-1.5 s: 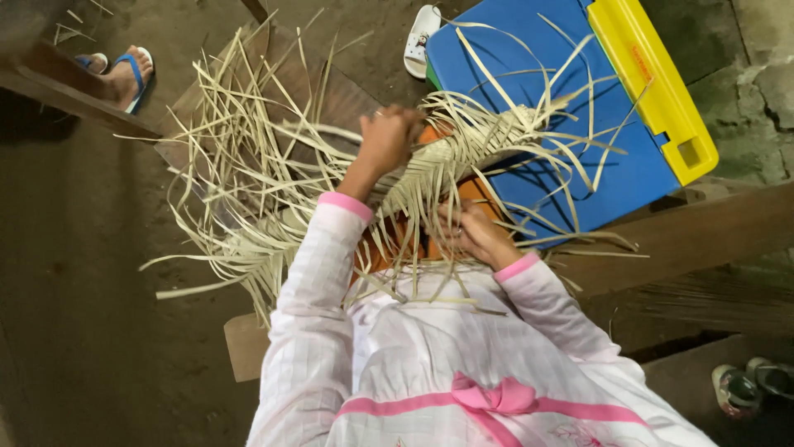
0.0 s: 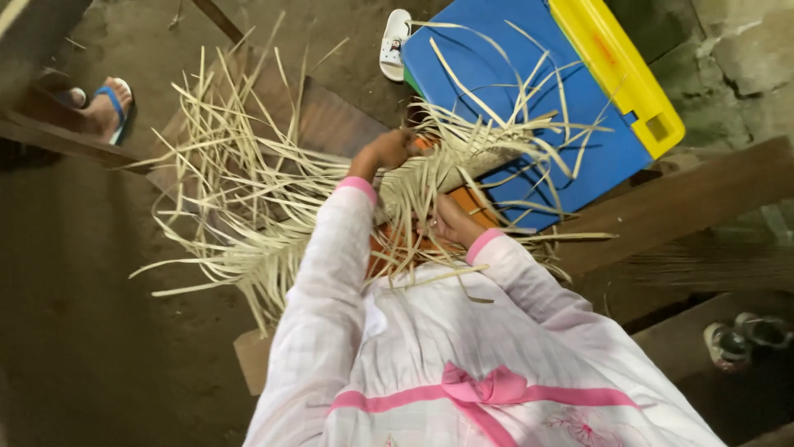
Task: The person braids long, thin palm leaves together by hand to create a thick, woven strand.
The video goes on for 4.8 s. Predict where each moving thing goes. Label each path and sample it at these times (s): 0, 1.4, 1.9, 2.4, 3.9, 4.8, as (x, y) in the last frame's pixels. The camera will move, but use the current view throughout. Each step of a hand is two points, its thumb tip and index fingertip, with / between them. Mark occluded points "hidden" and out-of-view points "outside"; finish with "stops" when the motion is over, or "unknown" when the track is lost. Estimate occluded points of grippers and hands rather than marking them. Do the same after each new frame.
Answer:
braided palm leaf strand: (409, 189) (418, 181) (419, 178) (414, 199) (409, 166) (428, 183)
left hand: (428, 150)/(420, 146) (416, 151)/(418, 153) (416, 151)/(424, 144) (404, 181)/(412, 179) (387, 145)/(389, 145) (422, 157)/(424, 158)
right hand: (422, 186)/(416, 201) (439, 198)/(434, 194) (434, 170)/(425, 176) (453, 189)/(446, 186) (451, 161)/(446, 164) (467, 174)/(461, 178)

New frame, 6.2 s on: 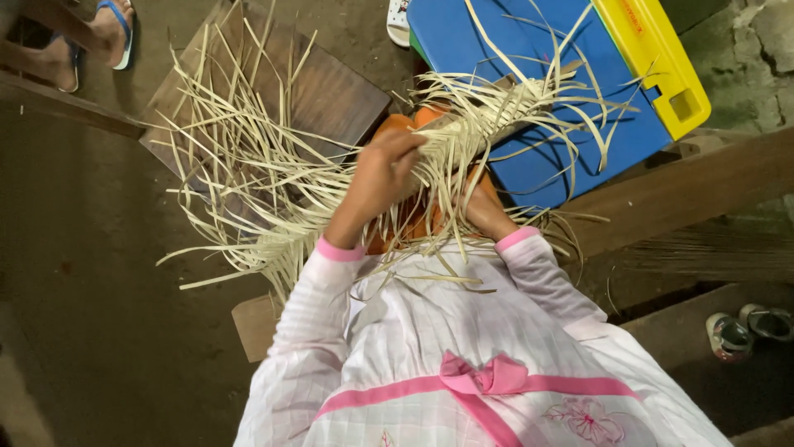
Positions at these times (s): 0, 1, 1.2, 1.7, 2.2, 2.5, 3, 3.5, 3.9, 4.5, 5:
braided palm leaf strand: (428, 155) (394, 161) (389, 163) (393, 158) (391, 161) (383, 152) (373, 145) (409, 133) (394, 139) (383, 160) (384, 153)
bunch of loose palm strips: (453, 246) (453, 246) (453, 246) (453, 246) (453, 246) (453, 246) (453, 246) (453, 246) (453, 246) (453, 246) (451, 218)
left hand: (416, 157)/(432, 146) (489, 218)/(507, 211) (445, 199)/(447, 194) (431, 197)/(435, 190) (433, 199)/(433, 192) (450, 215)/(444, 210) (407, 163)/(424, 157) (439, 121)/(447, 118) (443, 122)/(449, 123) (434, 210)/(434, 187) (429, 215)/(427, 219)
right hand: (437, 196)/(435, 188) (466, 208)/(463, 207) (495, 173)/(484, 164) (531, 146)/(525, 138) (505, 144)/(501, 132) (462, 136)/(462, 137) (431, 184)/(417, 174) (499, 119)/(460, 140) (465, 126)/(457, 143) (441, 123)/(445, 138) (431, 154)/(433, 147)

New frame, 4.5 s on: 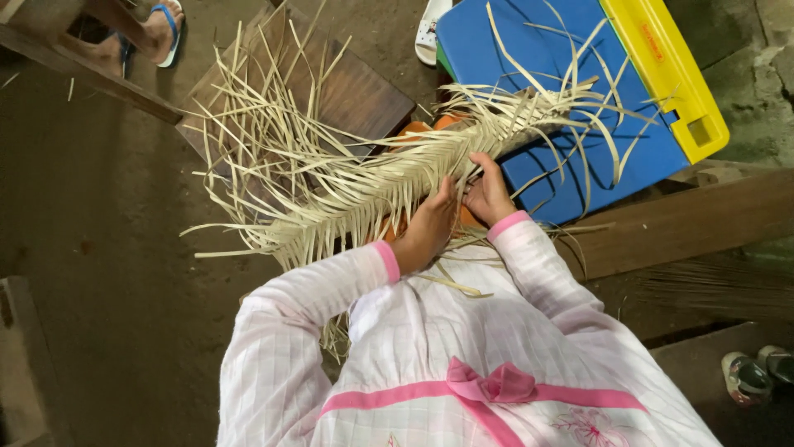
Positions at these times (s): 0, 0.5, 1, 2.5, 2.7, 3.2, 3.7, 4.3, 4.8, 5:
braided palm leaf strand: (403, 176) (404, 171) (397, 173) (393, 176) (389, 171) (386, 165) (392, 172) (415, 175) (424, 172) (424, 171)
bunch of loose palm strips: (465, 238) (464, 237) (460, 240) (440, 247) (412, 258) (326, 305) (258, 320) stops
left hand: (450, 228)/(451, 205) (443, 234)/(440, 237) (441, 227)/(439, 230) (414, 239)/(411, 244) (386, 250)/(385, 252) (286, 323)/(283, 307) (317, 411)/(316, 401) (362, 146)/(366, 143) (410, 148)/(419, 144) (413, 148)/(422, 144)
right hand: (463, 145)/(464, 160) (450, 175)/(452, 168) (438, 176)/(434, 168) (444, 161)/(437, 157) (441, 158)/(434, 152) (438, 155)/(431, 146) (442, 162)/(428, 158) (445, 164)/(433, 163) stops

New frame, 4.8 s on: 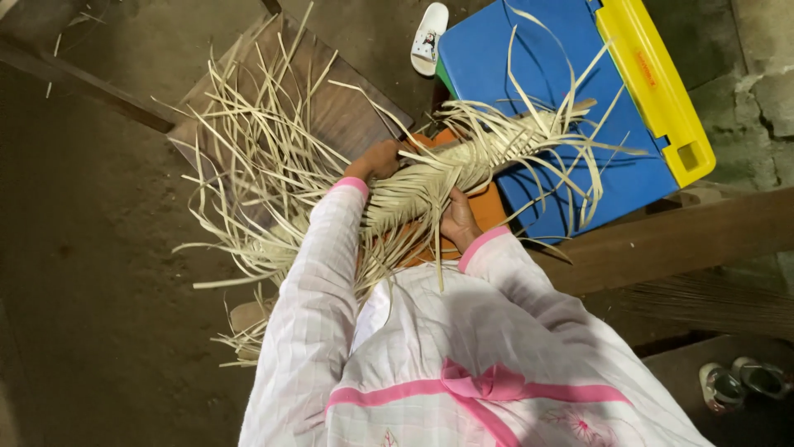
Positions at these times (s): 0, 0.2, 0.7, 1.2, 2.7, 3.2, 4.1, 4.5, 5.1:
braided palm leaf strand: (416, 184) (416, 183) (423, 176) (439, 171) (443, 181) (446, 174) (431, 178) (430, 179) (422, 178)
left hand: (403, 161)/(412, 157) (406, 161)/(415, 157) (410, 160)/(411, 157) (444, 142)/(448, 140) (487, 163)/(487, 164) (489, 157)/(485, 160) (518, 171)/(509, 167) (373, 153)/(371, 159) (469, 165)/(469, 165)
right hand: (439, 180)/(428, 177) (439, 183)/(429, 178) (435, 186)/(430, 181) (498, 188)/(502, 183) (498, 178)/(504, 172) (492, 182)/(507, 169) (502, 184)/(498, 176) (501, 176)/(499, 174) (499, 180)/(500, 168)

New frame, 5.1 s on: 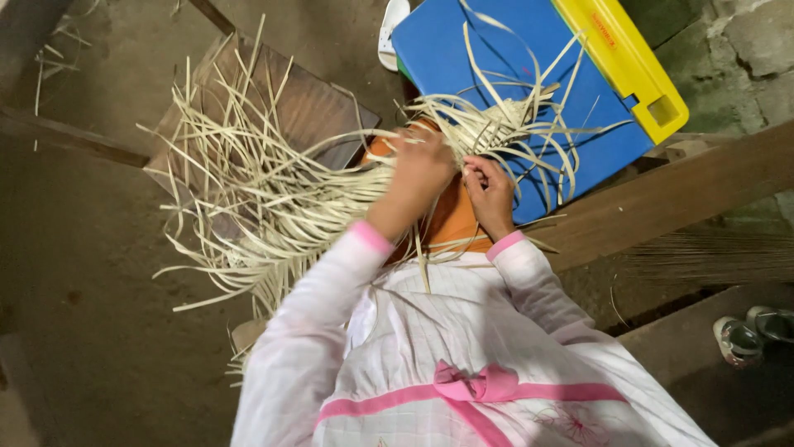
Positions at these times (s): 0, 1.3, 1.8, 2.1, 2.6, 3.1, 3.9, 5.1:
braided palm leaf strand: (391, 180) (407, 181) (406, 178) (417, 179) (420, 179) (421, 167) (425, 171) (416, 173)
left hand: (436, 159)/(437, 159) (346, 165)/(346, 164) (373, 151)/(355, 155) (459, 165)/(439, 169) (477, 140)/(464, 147) unknown
right hand: (469, 171)/(467, 158) (466, 174)/(463, 170) (462, 179)/(457, 172) (462, 179)/(457, 174) (460, 179)/(454, 176) (458, 177)/(457, 168) (477, 171)/(475, 166) (473, 173)/(472, 161)

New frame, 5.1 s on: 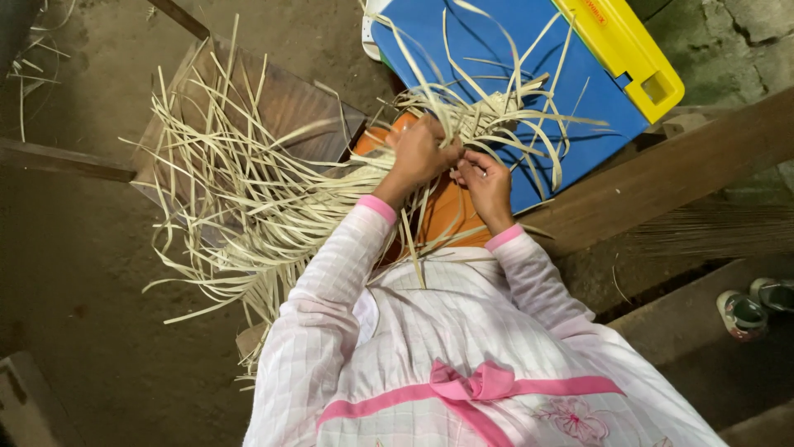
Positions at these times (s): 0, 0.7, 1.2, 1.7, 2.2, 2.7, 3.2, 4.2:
braided palm leaf strand: (403, 168) (417, 158) (413, 160) (411, 166) (407, 165) stops
left hand: (461, 151)/(445, 145) (528, 40)/(496, 57) (429, 140)/(422, 140) (423, 156)/(425, 158) (413, 157)/(416, 157) (416, 158)/(415, 160) (426, 152)/(419, 157) (431, 152)/(429, 158)
right hand: (462, 163)/(460, 152) (456, 160)/(456, 158) (456, 161)/(459, 153) (446, 150)/(444, 152) (428, 149)/(434, 138) (424, 167)/(424, 162) (457, 135)/(462, 130) (432, 167)/(432, 162)

